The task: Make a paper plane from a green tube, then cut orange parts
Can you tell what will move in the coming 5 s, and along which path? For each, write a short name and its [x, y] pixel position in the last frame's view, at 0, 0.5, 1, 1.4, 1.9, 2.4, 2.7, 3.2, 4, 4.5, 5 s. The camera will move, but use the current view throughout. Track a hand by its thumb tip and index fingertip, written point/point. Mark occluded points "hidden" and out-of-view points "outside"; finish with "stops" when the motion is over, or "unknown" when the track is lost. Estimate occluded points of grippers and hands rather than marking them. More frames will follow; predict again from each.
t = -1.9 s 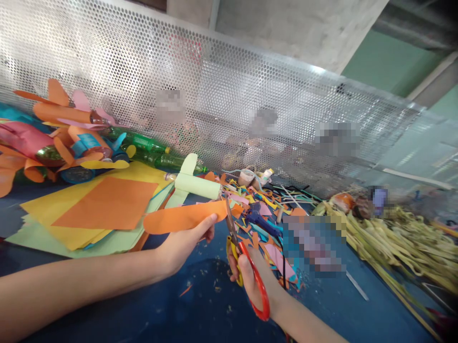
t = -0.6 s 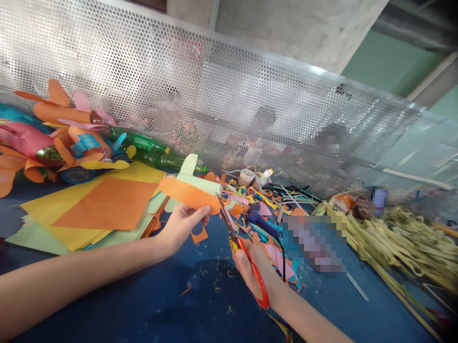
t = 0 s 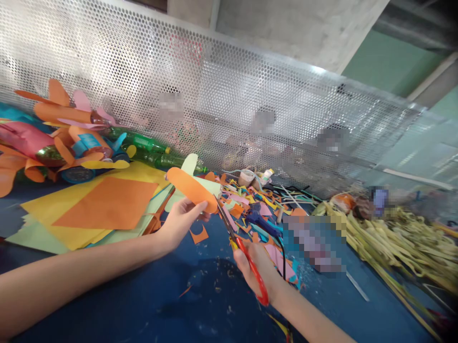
orange paper strip with rounded ends: [192, 190] [190, 183] [196, 190] [196, 189] [196, 189] [198, 193] [202, 198] [217, 226] [224, 227] [228, 229] [228, 230]
left hand: [209, 203]/[211, 205] [207, 200]/[210, 205] [211, 207]/[213, 212] [211, 208]/[213, 214] [212, 207]/[212, 214] [212, 208]/[212, 215] [217, 216]/[216, 223] [223, 245]/[222, 230] [218, 225]/[225, 228] [223, 231]/[230, 240] [225, 242]/[230, 247]
right hand: [229, 248]/[242, 262] [228, 250]/[243, 264] [232, 255]/[235, 276] [233, 257]/[236, 275] [234, 255]/[239, 273] [232, 253]/[244, 270] [231, 238]/[241, 257] [240, 243]/[241, 230] [228, 244]/[227, 245] [235, 234]/[237, 239] [235, 234]/[242, 231]

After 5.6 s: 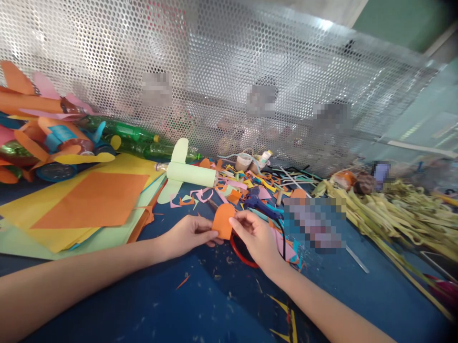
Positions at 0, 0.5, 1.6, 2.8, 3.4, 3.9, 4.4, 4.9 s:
orange paper strip with rounded ends: [224, 221] [224, 221] [220, 217] [221, 212] [217, 213] [221, 216] [221, 220] [219, 221]
left hand: [220, 234]/[225, 238] [220, 233]/[225, 237] [220, 235]/[223, 235] [218, 229]/[221, 226] [219, 229]/[222, 226] [220, 233]/[224, 231] [222, 235]/[223, 238] [221, 234]/[224, 232]
right hand: [230, 220]/[232, 223] [229, 221]/[230, 224] [223, 233]/[231, 241] [224, 229]/[226, 236] [225, 229]/[226, 234] [226, 229]/[230, 211] [227, 229]/[226, 210] [229, 230]/[223, 211]

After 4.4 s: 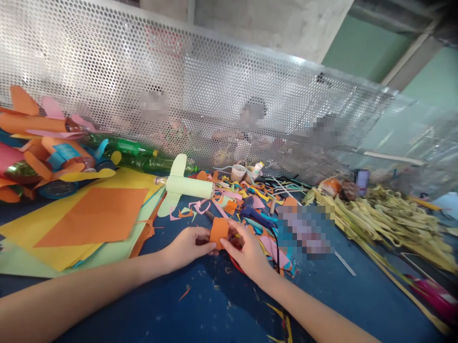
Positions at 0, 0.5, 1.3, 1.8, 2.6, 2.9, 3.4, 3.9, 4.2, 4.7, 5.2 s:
left hand: [220, 245]/[222, 249] [220, 245]/[222, 243] [218, 249]/[221, 247] [219, 249]/[222, 249] [218, 250]/[223, 251] [218, 251]/[221, 254] [218, 237]/[220, 236] [218, 242]/[218, 236] [214, 239]/[211, 228] [213, 241]/[214, 238] [217, 244]/[216, 239]
right hand: [225, 239]/[224, 222] [227, 240]/[221, 222] [225, 241]/[223, 222] [224, 243]/[219, 221] [223, 244]/[227, 229] [223, 244]/[227, 230] [222, 243]/[220, 235] [222, 242]/[221, 235] [225, 243]/[221, 240] stops

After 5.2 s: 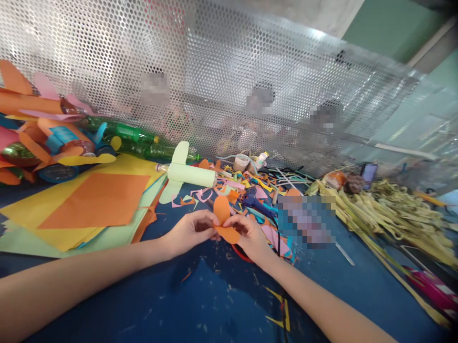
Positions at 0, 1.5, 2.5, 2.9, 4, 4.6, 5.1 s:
left hand: [220, 232]/[218, 226] [219, 228]/[217, 226] [217, 229]/[218, 225] [219, 228]/[217, 227] [216, 227]/[215, 227] [217, 223]/[221, 224] [214, 225]/[213, 216]

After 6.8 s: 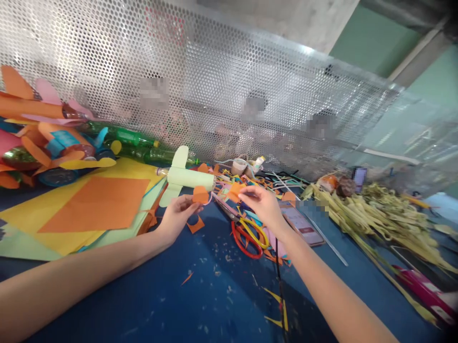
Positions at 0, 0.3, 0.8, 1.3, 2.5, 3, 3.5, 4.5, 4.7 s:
orange paper strip with rounded ends: [200, 196] [205, 197] [215, 206] [211, 208] [204, 208] [202, 196] [210, 213] [200, 199] [203, 202]
rectangular orange paper scrap: [235, 191] [217, 221] [220, 227] [214, 238] [226, 212] [227, 192] [234, 197] stops
left hand: [201, 203]/[199, 202] [205, 207]/[205, 205] [210, 214]/[213, 210] [208, 214]/[209, 206] [203, 219]/[205, 211] [204, 210]/[203, 209] [205, 219]/[205, 221] [197, 206]/[197, 211] [200, 209]/[199, 215]
right hand: [241, 195]/[240, 195] [220, 222]/[222, 214] [219, 219]/[226, 217] [215, 228]/[220, 225] [234, 212]/[222, 208] [232, 203]/[226, 196] [213, 258]/[208, 257] [210, 165]/[210, 161] [207, 163]/[206, 160]

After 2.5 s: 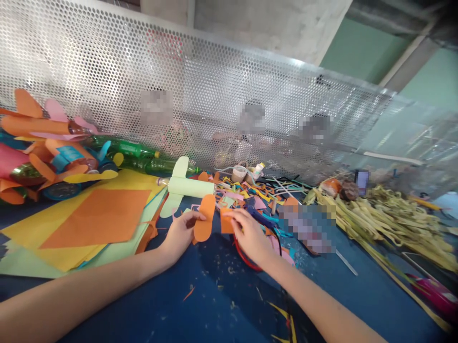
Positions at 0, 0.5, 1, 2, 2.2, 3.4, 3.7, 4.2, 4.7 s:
orange paper strip with rounded ends: [205, 218] [203, 205] [211, 222] [201, 208] [203, 212] [200, 209] [198, 209] [195, 202] [195, 204]
rectangular orange paper scrap: [227, 221] [227, 200] [234, 205] stops
orange oval paper cutout: [204, 177] [204, 177] [204, 177] hidden hidden hidden [224, 189] [217, 215] [210, 228]
left hand: [204, 230]/[206, 221] [205, 220]/[204, 218] [207, 229]/[206, 232] [198, 216]/[198, 221] [201, 219]/[200, 225] [198, 215]/[198, 212] stops
right hand: [235, 221]/[223, 217] [233, 212]/[226, 204] [216, 271]/[210, 270] [210, 174]/[210, 170] [207, 172]/[206, 168] unknown

